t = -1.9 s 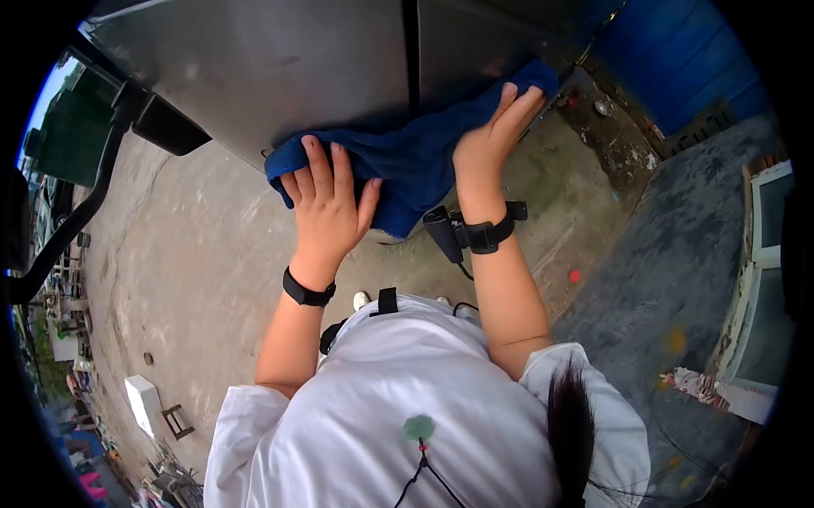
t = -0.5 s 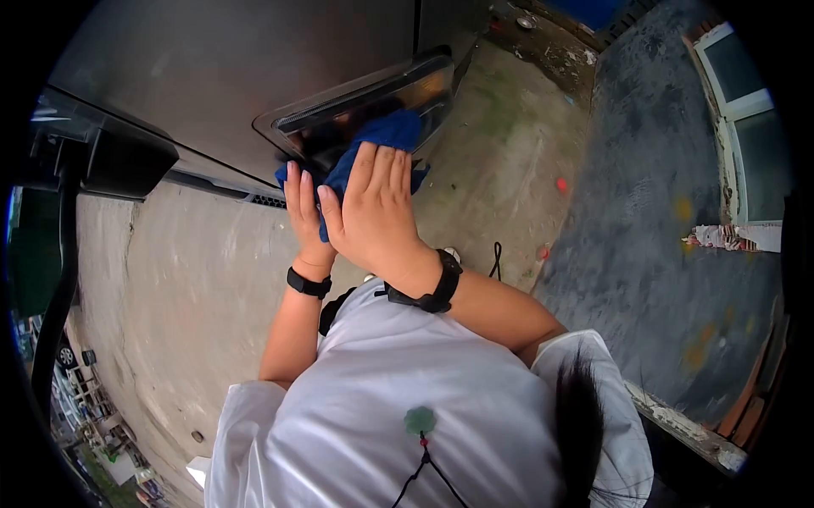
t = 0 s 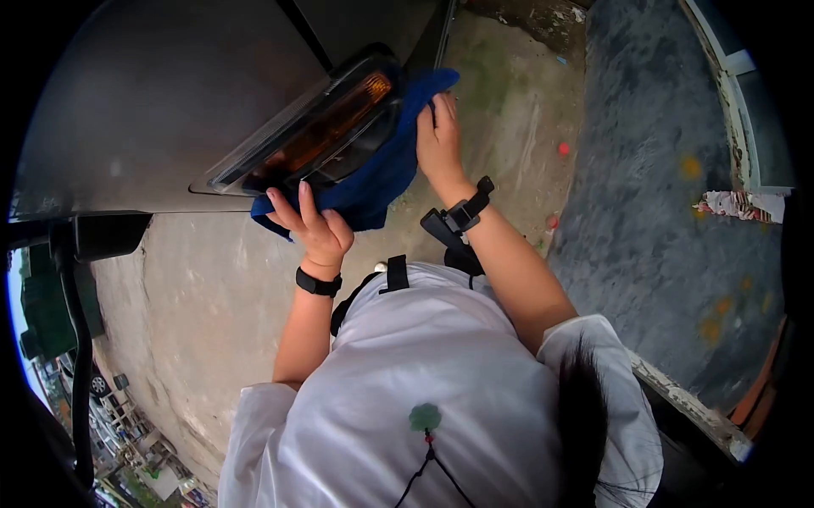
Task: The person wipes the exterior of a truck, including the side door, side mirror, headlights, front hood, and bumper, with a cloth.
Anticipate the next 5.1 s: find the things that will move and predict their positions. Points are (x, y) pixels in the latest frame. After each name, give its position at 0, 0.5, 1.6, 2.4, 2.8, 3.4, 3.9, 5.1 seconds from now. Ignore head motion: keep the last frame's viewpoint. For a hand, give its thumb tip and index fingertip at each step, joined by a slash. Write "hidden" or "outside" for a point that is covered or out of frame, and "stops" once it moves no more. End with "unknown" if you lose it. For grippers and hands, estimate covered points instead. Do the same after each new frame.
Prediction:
blue microfiber cloth: (375, 184) (358, 198) (371, 175) (375, 133) (400, 159) (390, 168) (380, 170) (345, 199)
left hand: (326, 210)/(292, 186) (328, 216)/(298, 199) (323, 216)/(283, 198) (358, 206)/(375, 193) (383, 208)/(397, 188) (367, 213)/(378, 200) (353, 223)/(367, 213) (325, 221)/(331, 204)
right hand: (417, 114)/(412, 103) (359, 185)/(379, 135) (362, 189)/(378, 145) (406, 107)/(418, 79) (421, 111)/(414, 111) (418, 120)/(419, 109) (411, 123)/(416, 97) (386, 183)/(398, 169)

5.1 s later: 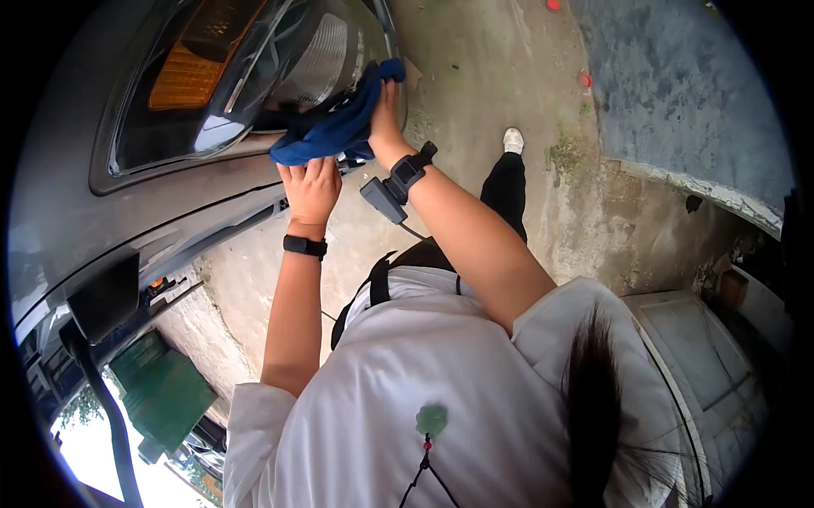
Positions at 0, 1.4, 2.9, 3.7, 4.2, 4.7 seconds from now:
blue microfiber cloth: (337, 127) (242, 202) (335, 185) (496, 172) outside hidden
left hand: (328, 161)/(323, 139) (238, 215)/(219, 199) (299, 201)/(312, 181) (442, 153)/(437, 109) (482, 48)/(465, 45) outside
right hand: (373, 86)/(380, 69) (254, 197)/(261, 160) (370, 188)/(378, 180) (439, 119)/(440, 95) outside unknown

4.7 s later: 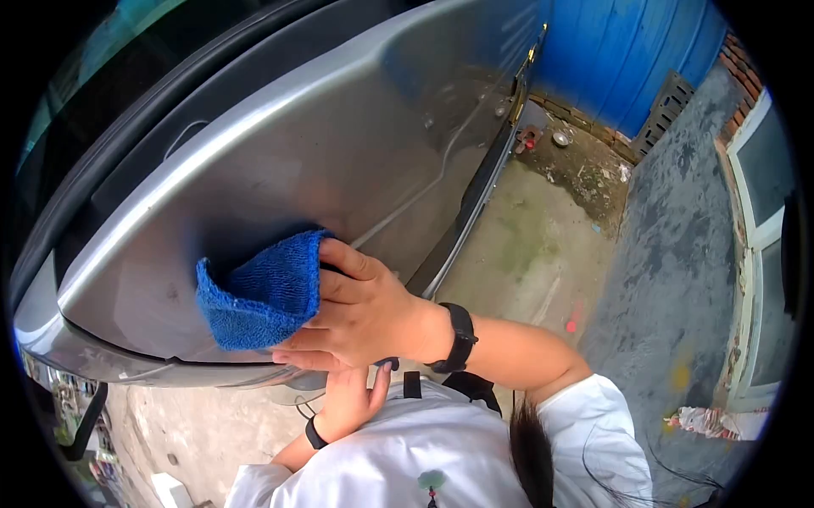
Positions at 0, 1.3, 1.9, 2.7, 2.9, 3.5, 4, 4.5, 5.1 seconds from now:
blue microfiber cloth: (265, 292) (343, 281) (400, 212) (519, 68) (528, 47) (502, 35) (520, 22) (528, 63) (517, 29)
left hand: (384, 369)/(378, 359) (301, 285)/(201, 327) (381, 218)/(311, 228) (498, 95)/(487, 61) (521, 71)/(512, 41) (493, 63)/(502, 36) (536, 31)/(528, 8) (496, 52)/(502, 32) (528, 35)/(521, 16)
right hand: (288, 345)/(250, 321) (368, 220)/(343, 171) (398, 178)/(373, 131) (515, 38)/(513, 8) (529, 23)/(531, 1) (528, 57)/(514, 40) (545, 24)/(533, 13) (528, 50)/(522, 34) (542, 24)/(531, 15)

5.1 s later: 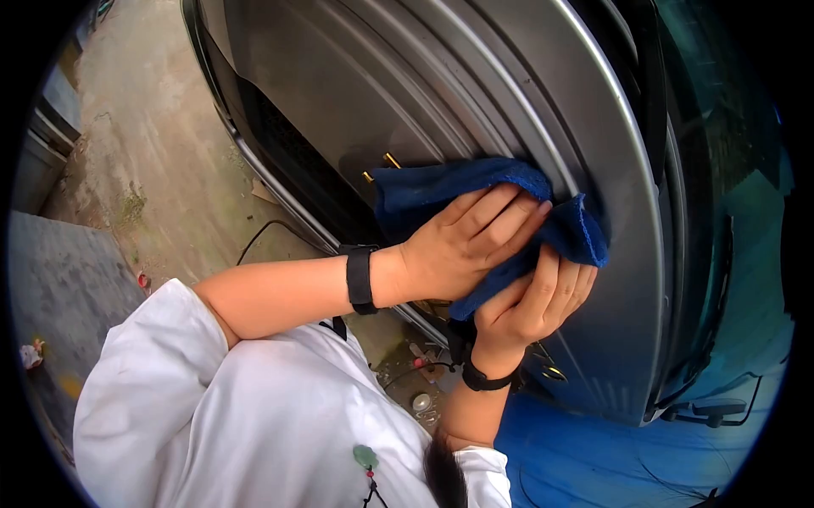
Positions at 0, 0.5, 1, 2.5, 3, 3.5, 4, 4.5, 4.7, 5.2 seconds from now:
blue microfiber cloth: (502, 180) (333, 74) (460, 172) (650, 356) (542, 316) (489, 250) (631, 316) (603, 408) (605, 416) (597, 413)
left hand: (504, 234)/(539, 196) (391, 55)/outside (463, 207)/(489, 179) (618, 389)/(652, 375) (515, 305)/(540, 275) (453, 284)/(462, 246) (557, 353)/(576, 326) (581, 400)/(606, 394) (588, 413)/(609, 410) (581, 412)/(599, 406)
right hand: (532, 263)/(550, 223) (372, 81)/(381, 31) (490, 254)/(502, 206) (636, 384)/(657, 382) (573, 330)/(613, 326) (495, 293)/(517, 273) (606, 353)/(636, 344) (627, 409)/(643, 408) (625, 416)/(639, 418) (609, 420)/(620, 416)

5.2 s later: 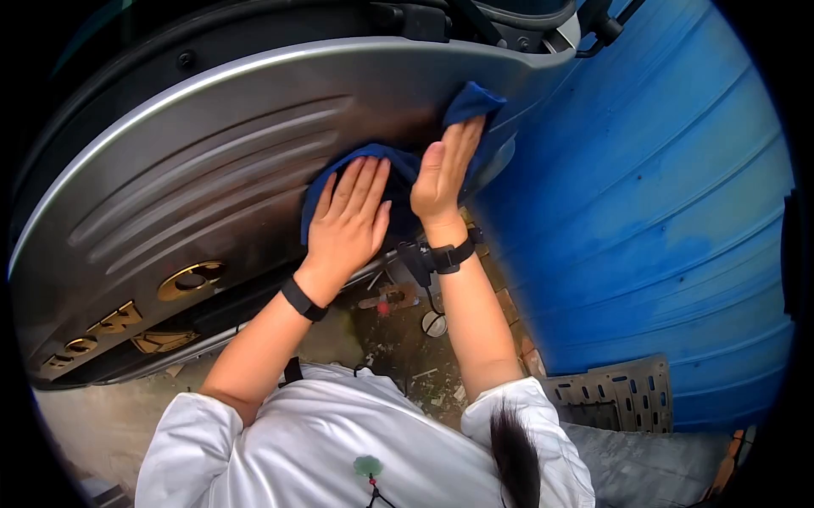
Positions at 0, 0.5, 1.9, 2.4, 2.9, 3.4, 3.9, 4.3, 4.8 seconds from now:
blue microfiber cloth: (401, 171) (402, 173) (202, 250) (86, 330) (95, 345) (219, 286) (167, 322) (240, 268) (253, 273)
left hand: (384, 207)/(382, 164) (370, 206)/(380, 165) (199, 270)/(181, 247) (94, 340)/(72, 335) (115, 334)/(97, 330) (234, 310)/(229, 293) (180, 330)/(170, 323) (232, 287)/(224, 271) (241, 295)/(237, 286)
right hand: (434, 145)/(463, 109) (453, 122)/(480, 99) (204, 281)/(206, 236) (97, 352)/(82, 331) (110, 361)/(94, 348) (204, 304)/(206, 273) (184, 338)/(173, 329) (270, 273)/(270, 250) (281, 278)/(272, 262)

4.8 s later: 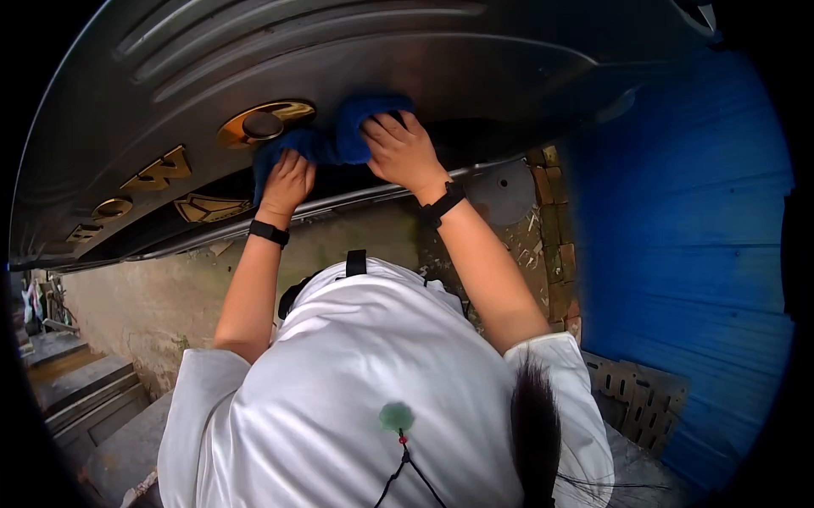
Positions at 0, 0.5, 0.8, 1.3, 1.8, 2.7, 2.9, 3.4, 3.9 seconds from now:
blue microfiber cloth: (337, 140) (462, 105) (385, 129) (162, 198) (79, 241) (73, 251) (97, 242) (144, 213) (409, 109)
left hand: (315, 165)/(313, 153) (426, 125)/(447, 93) (342, 152)/(344, 130) (144, 198)/(122, 189) (76, 233)/(58, 247) (74, 228)/(53, 241) (105, 227)/(80, 237) (152, 184)/(110, 183) (361, 108)/(358, 68)
right hand: (372, 148)/(366, 127) (515, 106)/(533, 96) (424, 136)/(445, 116) (190, 193)/(175, 162) (91, 240)/(73, 228) (88, 253)/(75, 247) (111, 239)/(97, 231) (177, 209)/(157, 181) (531, 127)/(536, 115)

